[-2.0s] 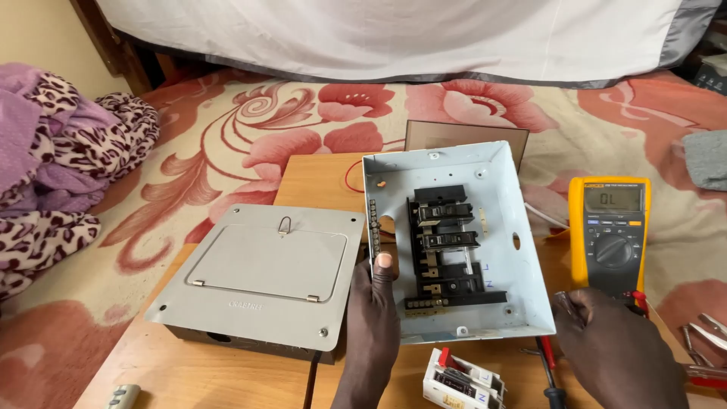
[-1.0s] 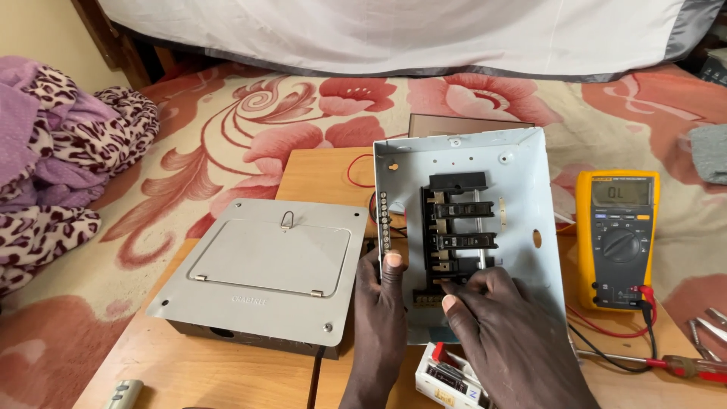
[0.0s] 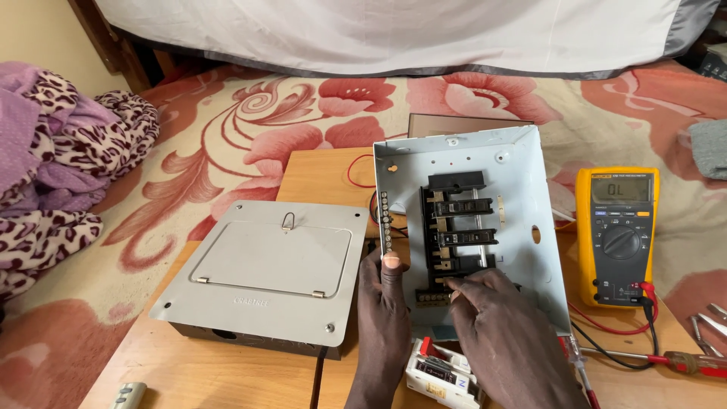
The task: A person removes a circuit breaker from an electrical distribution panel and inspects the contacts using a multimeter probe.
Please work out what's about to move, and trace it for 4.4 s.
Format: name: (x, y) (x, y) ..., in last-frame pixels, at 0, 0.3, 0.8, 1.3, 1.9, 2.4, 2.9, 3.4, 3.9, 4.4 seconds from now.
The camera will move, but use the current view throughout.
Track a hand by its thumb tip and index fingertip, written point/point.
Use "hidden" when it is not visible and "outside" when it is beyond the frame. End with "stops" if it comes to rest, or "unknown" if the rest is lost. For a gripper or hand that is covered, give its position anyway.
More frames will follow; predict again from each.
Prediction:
left hand: (389, 256)/(404, 256) (388, 257)/(403, 256) (390, 257)/(401, 256) (390, 255)/(401, 255) (386, 255)/(408, 273) (403, 249)/(398, 242) (417, 251)/(399, 241) (417, 252)/(396, 241) (417, 254)/(393, 240) (419, 254)/(382, 241)
right hand: (458, 310)/(454, 292) (472, 307)/(446, 282) (471, 310)/(440, 285) (468, 313)/(443, 282) (469, 318)/(437, 288) (470, 319)/(440, 284) (468, 316)/(440, 289) (469, 322)/(436, 286) (467, 313)/(443, 285) (466, 322)/(438, 281)

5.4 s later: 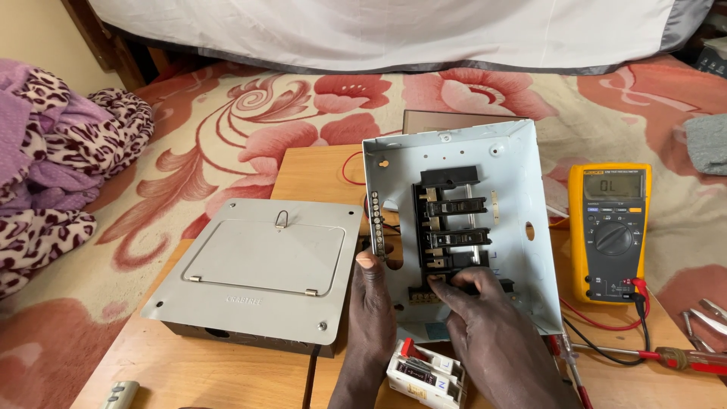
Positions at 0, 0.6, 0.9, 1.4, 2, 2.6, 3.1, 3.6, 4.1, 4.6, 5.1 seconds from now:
light blue metal distribution panel box: (458, 229) (459, 230) (457, 230) (459, 232) (456, 231) (455, 231) (463, 235) (468, 241) (471, 242) (479, 239) (480, 238)
black circuit breaker: (460, 237) (460, 237) (460, 237) (460, 237) (460, 237) (460, 237) (460, 237) (460, 237) (460, 237) (460, 237) (476, 256)
left hand: (362, 255)/(393, 240) (365, 254)/(394, 241) (366, 256)/(398, 260) (378, 256)/(400, 265) (380, 255)/(400, 253) (380, 252)/(401, 255) (390, 254)/(397, 227) (426, 268)/(366, 239) (426, 269)/(373, 237) (436, 267)/(393, 240) (436, 269)/(402, 243)
right hand: (459, 318)/(431, 283) (461, 321)/(432, 283) (458, 317)/(432, 283) (452, 311)/(433, 271) (457, 312)/(431, 269) (469, 279)/(485, 284) (474, 279)/(514, 236) (516, 249)/(497, 237) (500, 240)/(491, 245) (499, 245)/(480, 246) (512, 245)/(487, 239)

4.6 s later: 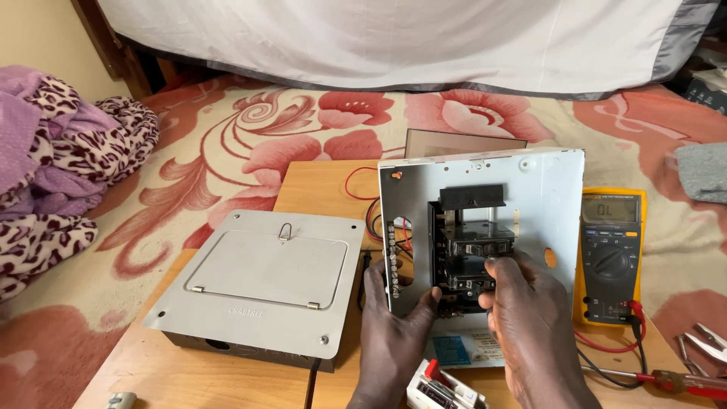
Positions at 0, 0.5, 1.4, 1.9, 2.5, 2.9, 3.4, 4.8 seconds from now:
left hand: (437, 285)/(394, 256) (438, 287)/(404, 260) (448, 294)/(406, 262) (445, 299)/(405, 263) (442, 293)/(405, 258) (443, 293)/(407, 261) (443, 296)/(393, 249) (437, 287)/(378, 243)
right hand: (499, 264)/(481, 265) (512, 265)/(487, 258) (506, 257)/(504, 274) (482, 269)/(472, 285) (470, 259)/(492, 256) (446, 277)/(487, 273) (445, 272)/(501, 252) (449, 280)/(490, 253)

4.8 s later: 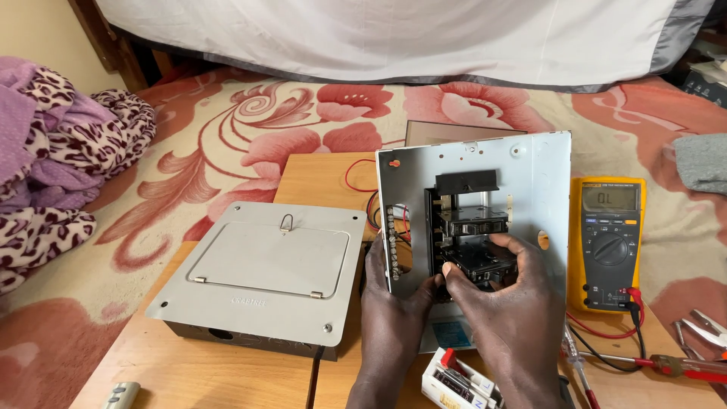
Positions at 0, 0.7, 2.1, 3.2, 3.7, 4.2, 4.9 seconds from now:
black circuit breaker: (485, 264) (491, 258) (502, 251) (479, 262) (480, 266) (491, 262) (503, 243)
right hand: (451, 269)/(492, 242) (457, 267)/(511, 235) (484, 258)/(513, 222) (449, 266)/(482, 236) (454, 270)/(480, 235) (461, 267)/(483, 244) (512, 259)/(520, 228)

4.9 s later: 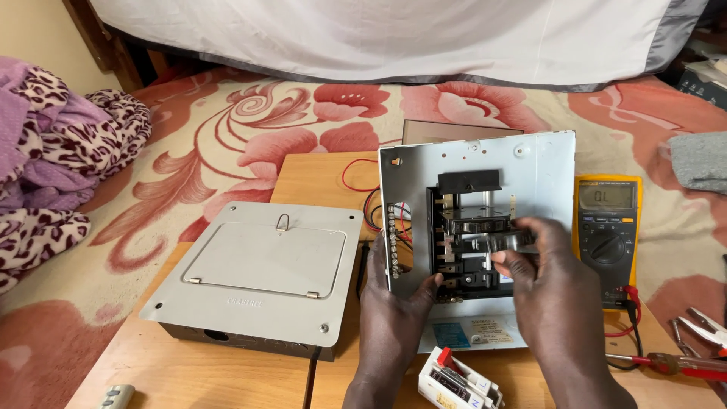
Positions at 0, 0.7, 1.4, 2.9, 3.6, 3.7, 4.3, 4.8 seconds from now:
black circuit breaker: (500, 241) (484, 258) (479, 261) (490, 287) (489, 288) (491, 289) (494, 318) (491, 318)
right hand: (509, 256)/(517, 225) (510, 276)/(507, 251) (504, 251)/(499, 241) (504, 298)/(515, 282) (505, 296)/(506, 278) (509, 292)/(515, 277) (496, 247)/(492, 247) (487, 247)/(490, 267)

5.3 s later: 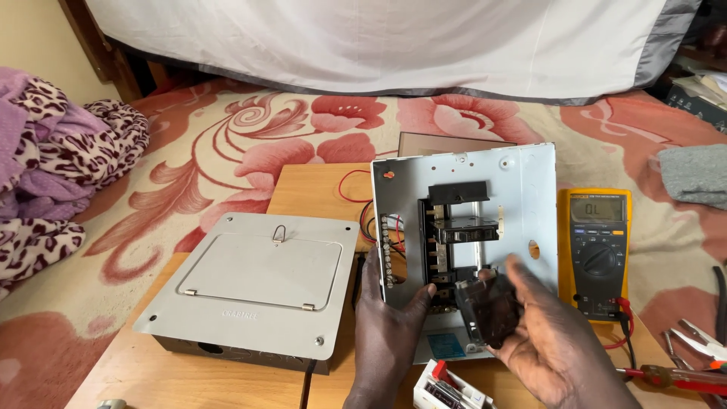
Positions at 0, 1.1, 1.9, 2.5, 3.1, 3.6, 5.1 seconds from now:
black circuit breaker: (488, 309) (474, 295) (473, 277) (498, 294) (470, 291) (472, 306) (467, 332)
left hand: (432, 286)/(371, 245) (437, 285)/(372, 245) (434, 285)/(377, 242) (434, 283)/(373, 244) (435, 286)/(373, 245) (431, 285)/(379, 243) (396, 266)/(398, 267)
right hand: (510, 258)/(494, 267) (497, 278)/(501, 264) (494, 277)/(498, 254) (499, 268)/(487, 262) (481, 268)/(490, 253) (486, 275)/(489, 268) (465, 224)/(491, 217)

